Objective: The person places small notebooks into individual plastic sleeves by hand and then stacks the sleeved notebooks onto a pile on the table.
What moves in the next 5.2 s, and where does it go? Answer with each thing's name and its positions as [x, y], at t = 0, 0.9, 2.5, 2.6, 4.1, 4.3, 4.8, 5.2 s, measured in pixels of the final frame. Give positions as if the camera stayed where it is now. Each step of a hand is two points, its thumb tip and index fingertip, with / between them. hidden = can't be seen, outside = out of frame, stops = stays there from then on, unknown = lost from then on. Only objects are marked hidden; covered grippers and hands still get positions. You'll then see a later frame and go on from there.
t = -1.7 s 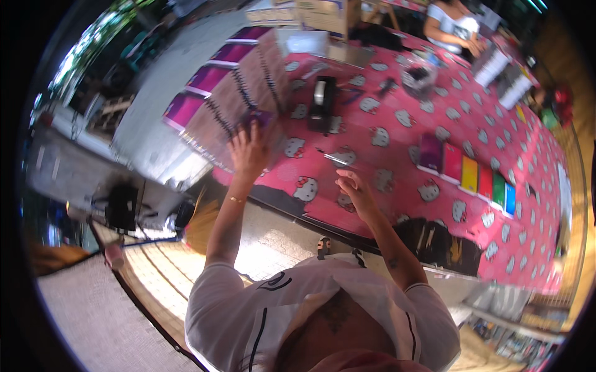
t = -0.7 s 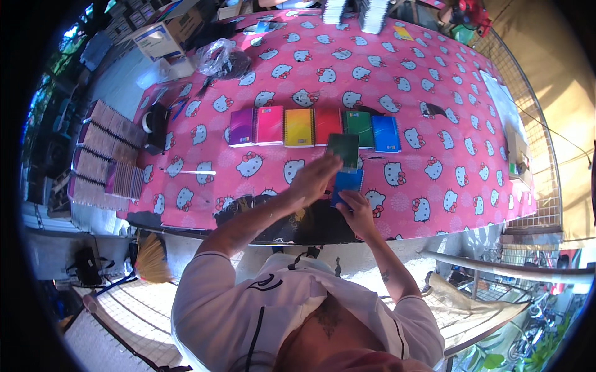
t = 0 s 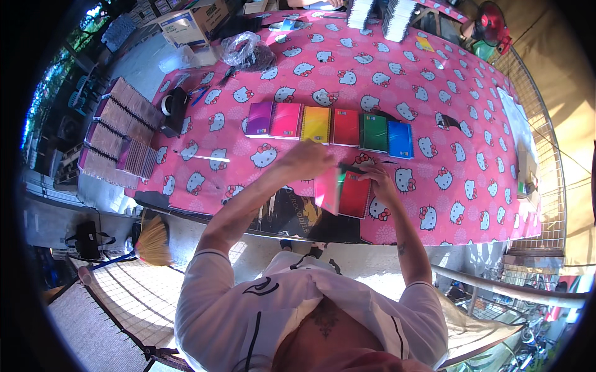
stack of small spiral notebooks: [354, 197] [354, 197] [354, 197] [346, 195] [285, 202] [285, 207] [286, 204] [288, 203]
purple spiral notebook: [259, 118] [259, 118] [310, 166] [336, 187] hidden hidden hidden hidden
yellow spiral notebook: hidden [315, 125] [352, 173] [358, 190] hidden hidden hidden hidden
left hand: [327, 157]/[323, 155] [333, 199]/[341, 186] [290, 185]/[287, 156] [329, 198]/[324, 178] [294, 212]/[294, 179] [286, 212]/[284, 179] [285, 214]/[282, 168] [288, 217]/[287, 183]
right hand: [372, 177]/[362, 172] [376, 167]/[374, 153] [359, 194]/[355, 185] [367, 202]/[370, 194] [286, 207]/[314, 182] [286, 208]/[312, 182] [288, 214]/[308, 187] [287, 211]/[301, 182]

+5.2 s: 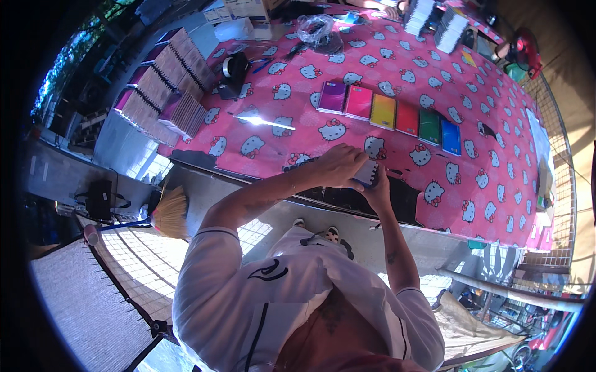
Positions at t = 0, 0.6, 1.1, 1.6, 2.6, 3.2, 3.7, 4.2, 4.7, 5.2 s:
stack of small spiral notebooks: [365, 173] [268, 120] [271, 123] [273, 122] stops
clear plastic sleeve: [261, 128] [261, 128] [261, 128] [257, 146] [259, 122] [270, 113] [270, 110] [267, 121] [265, 118] [262, 119]
left hand: [357, 190]/[361, 156] [264, 109]/[265, 115] [262, 112]/[254, 114] [242, 158]/[242, 155] [250, 109]/[250, 109] [283, 100]/[284, 97] [273, 102]/[278, 97] [266, 124]/[269, 121] [267, 126]/[271, 116] [232, 85]/[232, 87]
right hand: [351, 186]/[369, 160] [291, 151]/[301, 121] [290, 124]/[293, 127] [280, 164]/[280, 157] [256, 146]/[259, 126] [258, 146]/[260, 125] [262, 143]/[261, 123] [260, 144]/[265, 125] [273, 140]/[275, 119] [275, 139]/[275, 121]

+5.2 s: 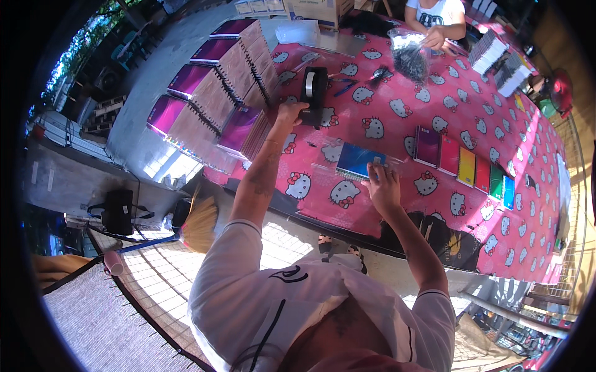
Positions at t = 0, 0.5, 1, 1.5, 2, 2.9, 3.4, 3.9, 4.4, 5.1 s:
clear plastic sleeve: [359, 163] [357, 162] [353, 160] [365, 162] [372, 157] [370, 159] [365, 156] [366, 163] stops
left hand: [306, 104]/[305, 107] [337, 140]/[330, 140] [351, 164]/[339, 158] [340, 157]/[342, 145] [303, 110]/[303, 109] [359, 150]/[365, 147] [361, 148]/[353, 125] [357, 171]/[362, 155] [328, 117]/[316, 104] [352, 132]/[347, 128]
right hand: [365, 183]/[370, 165] [363, 183]/[368, 167] [358, 177]/[364, 159] [395, 138]/[386, 138] [371, 166]/[371, 152] [389, 153]/[388, 145] [369, 145]/[372, 128] [372, 168]/[371, 154] [371, 154]/[377, 137] [371, 155]/[377, 141]

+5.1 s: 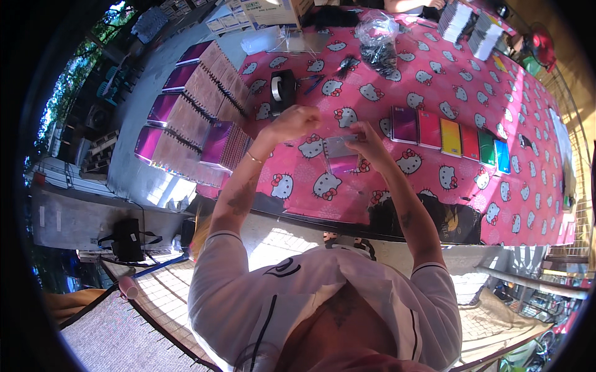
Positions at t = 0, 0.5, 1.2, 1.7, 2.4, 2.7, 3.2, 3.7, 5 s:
stack of small spiral notebooks: [342, 153] [342, 154] [344, 150] [344, 159] [346, 159] [347, 161] [354, 157] [346, 155] [346, 162]
left hand: [321, 125]/[317, 122] [348, 126]/[339, 111] [328, 170]/[314, 142] [277, 108]/[274, 109] [310, 145]/[319, 138] [320, 148]/[327, 145] [355, 152]/[361, 131] [341, 153]/[341, 141] [271, 105]/[271, 107]
right hand: [346, 144]/[351, 128] [350, 142]/[355, 127] [352, 165]/[357, 143] [334, 168]/[339, 153] [329, 165]/[334, 149] [352, 150]/[351, 138] [348, 164]/[351, 137] [344, 150]/[345, 126] [351, 154]/[352, 141]

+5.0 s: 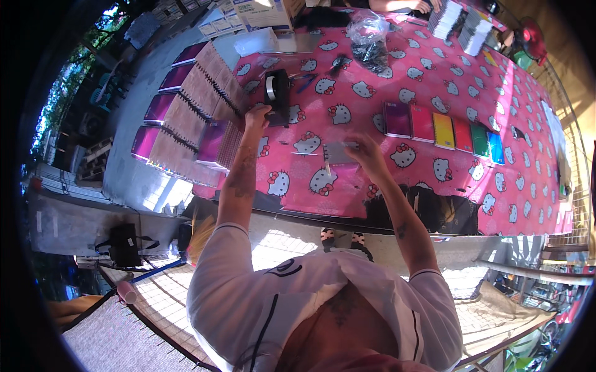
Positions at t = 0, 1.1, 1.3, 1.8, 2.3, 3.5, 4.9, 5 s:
stack of small spiral notebooks: [343, 158] [343, 157] [339, 154] [222, 111] [216, 141] stops
clear plastic sleeve: [343, 156] [343, 156] [339, 154] [215, 114] hidden hidden hidden hidden
red spiral notebook: hidden hidden hidden hidden hidden [466, 131] [503, 170] [505, 172]
purple spiral notebook: hidden hidden hidden hidden [395, 118] [395, 118] [401, 120] [410, 121]
left hand: [267, 103]/[267, 106] [343, 144]/[341, 138] [335, 133]/[338, 137] [227, 138]/[214, 107] [378, 179]/[382, 155] [439, 160]/[442, 144] [399, 145]/[403, 131] [409, 148]/[415, 135]
right hand: [347, 149]/[348, 136] [350, 152]/[352, 134] [350, 153]/[356, 133] [285, 143]/[284, 124] [415, 162]/[423, 147] [456, 150]/[458, 135] [514, 176]/[512, 165] [516, 177]/[515, 167]

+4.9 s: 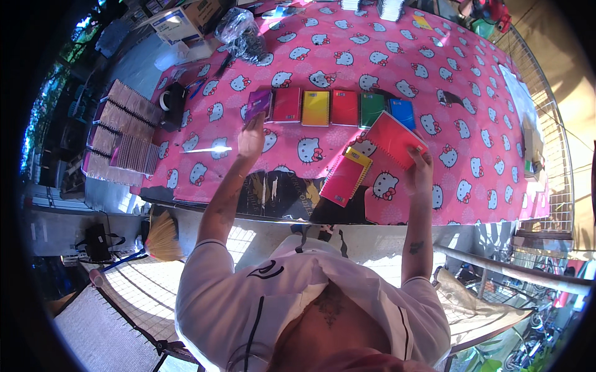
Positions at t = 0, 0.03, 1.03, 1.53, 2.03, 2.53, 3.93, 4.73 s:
stack of small spiral notebooks: [346, 178] [346, 178] [346, 178] [346, 178] [356, 172] [349, 174] [332, 187] [325, 172]
red spiral notebook: [397, 140] [400, 142] [341, 156] hidden hidden hidden hidden hidden
purple spiral notebook: [259, 105] [262, 105] [257, 105] [257, 105] [257, 105] [261, 101] [326, 184] hidden
left hand: [263, 130]/[265, 116] [269, 132]/[273, 118] [331, 163]/[327, 139] [284, 117]/[287, 105] [344, 197]/[349, 178] [272, 122]/[277, 110] [308, 206]/[316, 186] [323, 192]/[318, 154]
right hand: [411, 146]/[412, 133] [416, 147]/[417, 135] [370, 150]/[375, 138] [328, 115]/[326, 107] [375, 192]/[376, 185] [377, 185]/[379, 178] [334, 178]/[331, 173] [312, 191]/[338, 157]

